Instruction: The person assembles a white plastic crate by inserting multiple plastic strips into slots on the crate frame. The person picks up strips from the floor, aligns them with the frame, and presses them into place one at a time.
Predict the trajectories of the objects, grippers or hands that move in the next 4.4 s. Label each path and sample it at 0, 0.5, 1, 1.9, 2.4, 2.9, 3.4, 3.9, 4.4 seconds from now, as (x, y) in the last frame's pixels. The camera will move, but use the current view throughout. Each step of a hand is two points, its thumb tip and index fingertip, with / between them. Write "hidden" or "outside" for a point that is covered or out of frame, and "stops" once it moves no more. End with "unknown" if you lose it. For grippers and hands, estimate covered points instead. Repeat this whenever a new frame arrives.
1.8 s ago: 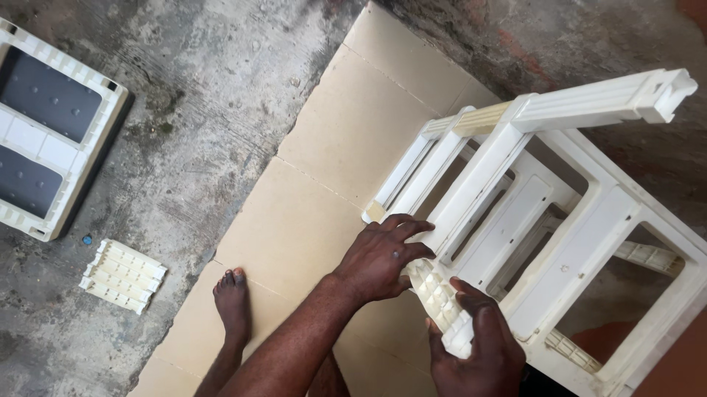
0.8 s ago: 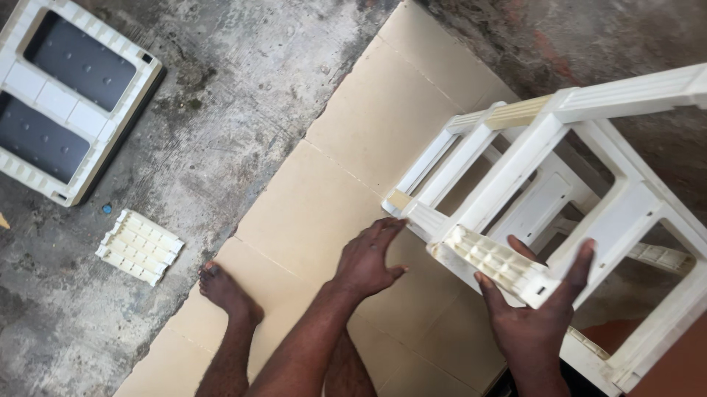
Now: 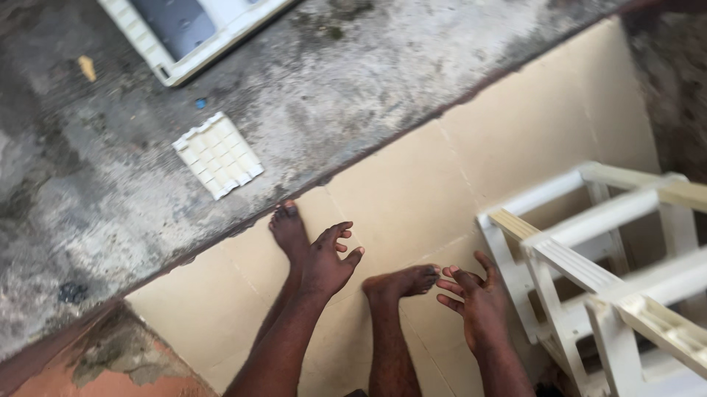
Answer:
white ribbed plastic strip: (237, 144) (237, 144) (237, 144) (241, 125) (187, 114) (90, 85) (126, 171) outside hidden
left hand: (361, 252)/(347, 227) (254, 222)/(244, 210) (213, 188)/(207, 182) (229, 192)/(227, 190) (205, 171)/(194, 169) (145, 196)/(145, 181) (179, 196)/(195, 196) outside outside
right hand: (456, 270)/(479, 257) (331, 196)/(337, 191) (282, 160)/(285, 154) (259, 151)/(262, 157) (208, 158)/(209, 167) (73, 82)/(106, 43) outside unknown

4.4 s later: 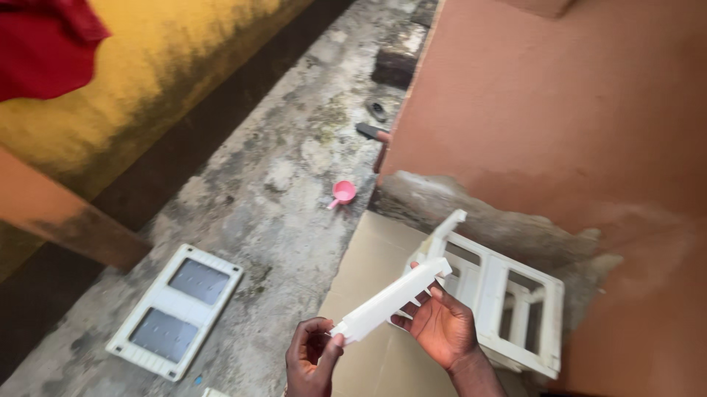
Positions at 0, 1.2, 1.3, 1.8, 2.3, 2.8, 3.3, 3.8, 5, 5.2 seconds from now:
white ribbed plastic strip: (389, 301) (427, 283) (407, 296) (318, 358) (262, 367) (247, 345) (264, 356) (272, 362) (246, 349) (246, 349)
white ribbed plastic strip: outside outside outside outside outside outside outside outside (241, 375) (254, 354)
left hand: (338, 338)/(332, 327) (370, 293)/(384, 313) (350, 299)/(364, 316) (257, 363)/(273, 387) (227, 396)/outside (250, 384)/(257, 391) outside outside (255, 392)/outside (263, 383)/(265, 387)
right hand: (436, 289)/(413, 265) (468, 266)/(459, 261) (445, 283)/(441, 281) (362, 345)/(362, 375) (314, 352)/(313, 358) (272, 337)/(276, 338) (276, 356)/(277, 352) (283, 363)/(284, 357) (273, 368)/(272, 364) (256, 362)/(256, 344)

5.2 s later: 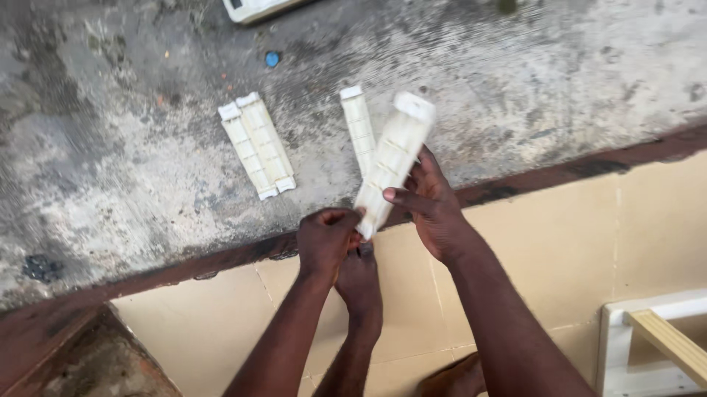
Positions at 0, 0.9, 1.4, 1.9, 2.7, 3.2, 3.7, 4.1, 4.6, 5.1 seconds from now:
left hand: (360, 211)/(357, 216) outside outside outside outside outside outside outside outside outside
right hand: (388, 195)/(407, 137) outside outside outside outside outside outside outside outside outside

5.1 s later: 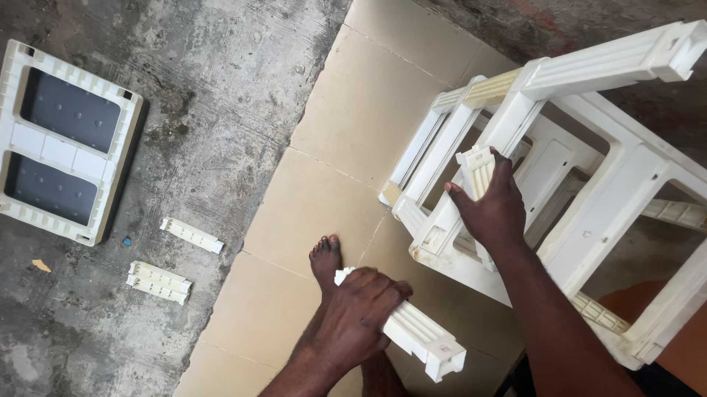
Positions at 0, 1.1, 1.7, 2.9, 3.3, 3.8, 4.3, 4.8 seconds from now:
white ribbed plastic strip: (400, 320) (462, 292) (455, 287) (358, 161) stops
white ribbed plastic strip: (482, 193) (602, 358) (509, 320) (542, 328) (547, 310) (625, 258) (702, 206) outside
left hand: (395, 318)/(405, 292) (484, 303)/(494, 267) (468, 296)/(469, 261) (364, 301)/(362, 267) (426, 311)/(430, 292) (557, 251)/(545, 229) (629, 193)/(619, 185) (655, 193)/(654, 157)
right hand: (446, 189)/(491, 150) (524, 341)/(542, 302) (461, 321)/(505, 273) (491, 312)/(543, 286) (573, 309)/(593, 284) (675, 256)/(631, 247) outside outside

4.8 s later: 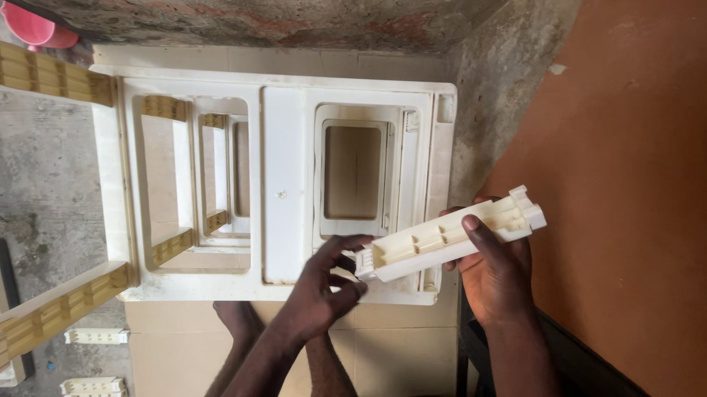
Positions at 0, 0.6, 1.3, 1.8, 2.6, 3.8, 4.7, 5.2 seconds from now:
white ribbed plastic strip: (450, 236) (440, 227) (547, 195) (518, 146) (491, 91) (486, 119) (415, 95) hidden
left hand: (367, 287)/(374, 237) (372, 268)/(397, 289) (445, 209)/(437, 146) (449, 167)/(432, 91) (448, 163)/(427, 88) (424, 166)/(420, 107) (201, 392)/(196, 386) outside
right hand: (470, 223)/(477, 201) (470, 187)/(478, 185) (495, 207)/(509, 173) (472, 156)/(522, 125) (459, 120)/(488, 82) (454, 136)/(484, 104) (412, 245)/(420, 235) (291, 327)/(292, 319)

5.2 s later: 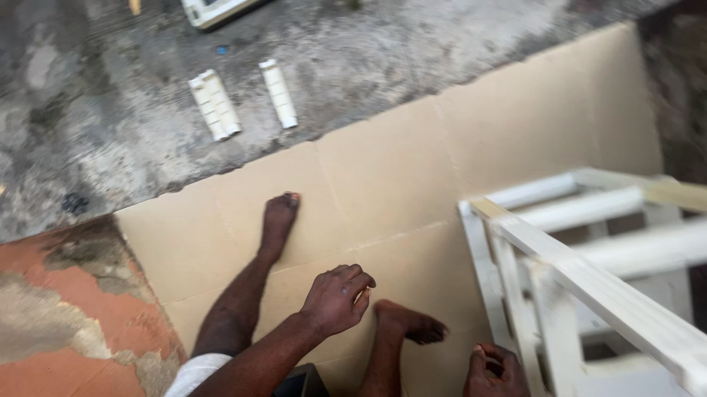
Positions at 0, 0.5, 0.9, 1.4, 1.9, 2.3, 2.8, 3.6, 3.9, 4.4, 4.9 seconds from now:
white ribbed plastic strip: (222, 103) (222, 103) (222, 103) (222, 103) (240, 71) (228, 63) (226, 75) (345, 176) (369, 173) (381, 174) (344, 156)
left hand: (365, 292)/(367, 289) (264, 229)/(264, 224) (265, 177)/(266, 173) (277, 176)/(276, 177) (280, 179)/(279, 179) (284, 180)/(282, 180) (276, 175)/(276, 172) (327, 205)/(328, 201) (341, 205)/(343, 205) (338, 206)/(345, 196) (321, 205)/(313, 181)
right hand: (481, 351)/(489, 349) (397, 243)/(405, 240) (326, 171)/(330, 169) (294, 122)/(298, 120) (288, 128)/(297, 118) (282, 116)/(295, 110) (301, 114)/(300, 122) (421, 199)/(409, 221) (444, 197)/(421, 220) (439, 218)/(425, 206) (431, 195)/(414, 195)

